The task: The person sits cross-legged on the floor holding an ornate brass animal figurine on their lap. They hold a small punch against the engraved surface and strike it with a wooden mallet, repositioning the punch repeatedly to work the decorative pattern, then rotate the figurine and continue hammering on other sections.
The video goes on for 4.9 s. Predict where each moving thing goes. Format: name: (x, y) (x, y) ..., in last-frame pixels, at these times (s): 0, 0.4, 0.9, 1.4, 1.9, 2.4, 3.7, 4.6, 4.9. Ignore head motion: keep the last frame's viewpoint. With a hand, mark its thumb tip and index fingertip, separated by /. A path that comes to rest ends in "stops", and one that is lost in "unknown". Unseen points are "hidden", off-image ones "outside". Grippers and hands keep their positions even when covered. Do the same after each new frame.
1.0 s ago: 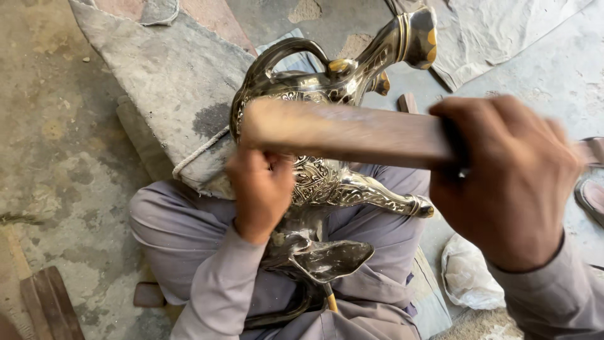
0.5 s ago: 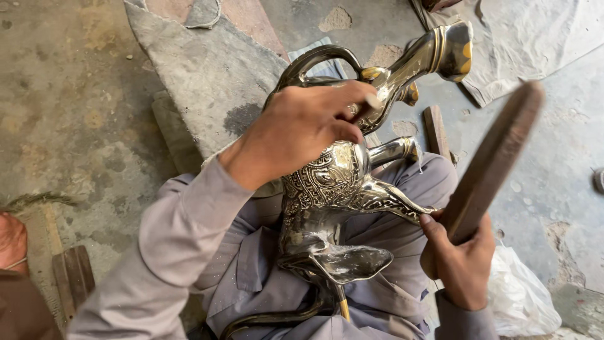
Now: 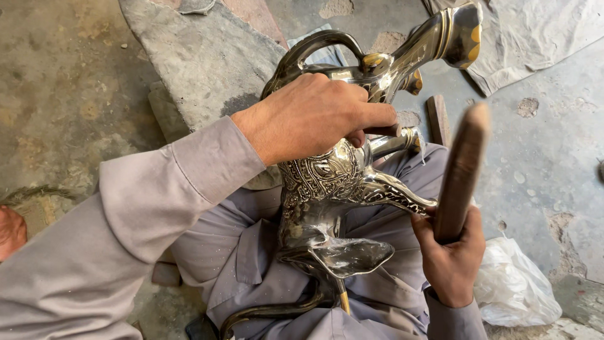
engraved brass elephant figurine: (326, 168) (322, 174) (324, 174) (325, 176) (325, 176) (326, 175) (326, 171) (318, 159) (321, 158)
flat wooden mallet stick: (461, 179) (475, 202) (426, 198) (456, 204) (494, 205) (489, 192) (495, 174) (478, 119) (434, 119)
small engraving punch: (381, 129) (381, 149) (383, 150) (377, 151) (378, 146) (375, 145) (365, 130) (324, 89) (324, 92)
left hand: (362, 126)/(387, 118) (364, 140)/(388, 141) (368, 141)/(389, 140) (360, 145)/(383, 140) (358, 136)/(381, 131) (354, 137)/(377, 131) (338, 122)/(362, 119) (320, 112)/(322, 74) (326, 105)/(321, 77)
right hand: (416, 217)/(437, 212) (418, 228)/(455, 214) (410, 231)/(435, 220) (417, 226)/(448, 222) (420, 220)/(449, 208) (422, 220)/(455, 202) (429, 199)/(456, 180) (458, 186)/(491, 165) (472, 172)/(491, 146)

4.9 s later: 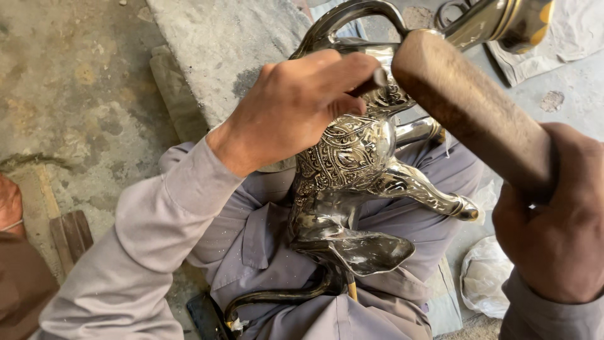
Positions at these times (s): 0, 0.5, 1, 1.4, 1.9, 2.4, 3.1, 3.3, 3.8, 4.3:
engraved brass elephant figurine: (347, 151) (346, 149) (346, 153) (317, 145) (221, 66) (232, 12) (295, 35) (274, 32) (269, 22) (270, 28)
flat wooden mallet stick: (481, 118) (520, 215) (450, 333) (450, 333) hidden hidden hidden hidden hidden hidden
small engraving punch: (370, 83) (226, 177) (310, 275) (278, 291) (167, 221) (228, 41) (75, 11) outside outside outside
left hand: (369, 98)/(370, 65) (238, 182)/(232, 172) (340, 294)/(331, 252) (317, 294)/(296, 261) (200, 229)/(187, 192) (245, 20)/(242, 55) outside outside outside outside
right hand: (515, 179)/(543, 153) (485, 241)/(505, 244) (447, 206)/(450, 194) (416, 175)/(435, 182) outside outside outside outside outside/(558, 7) (514, 88)/(449, 120)

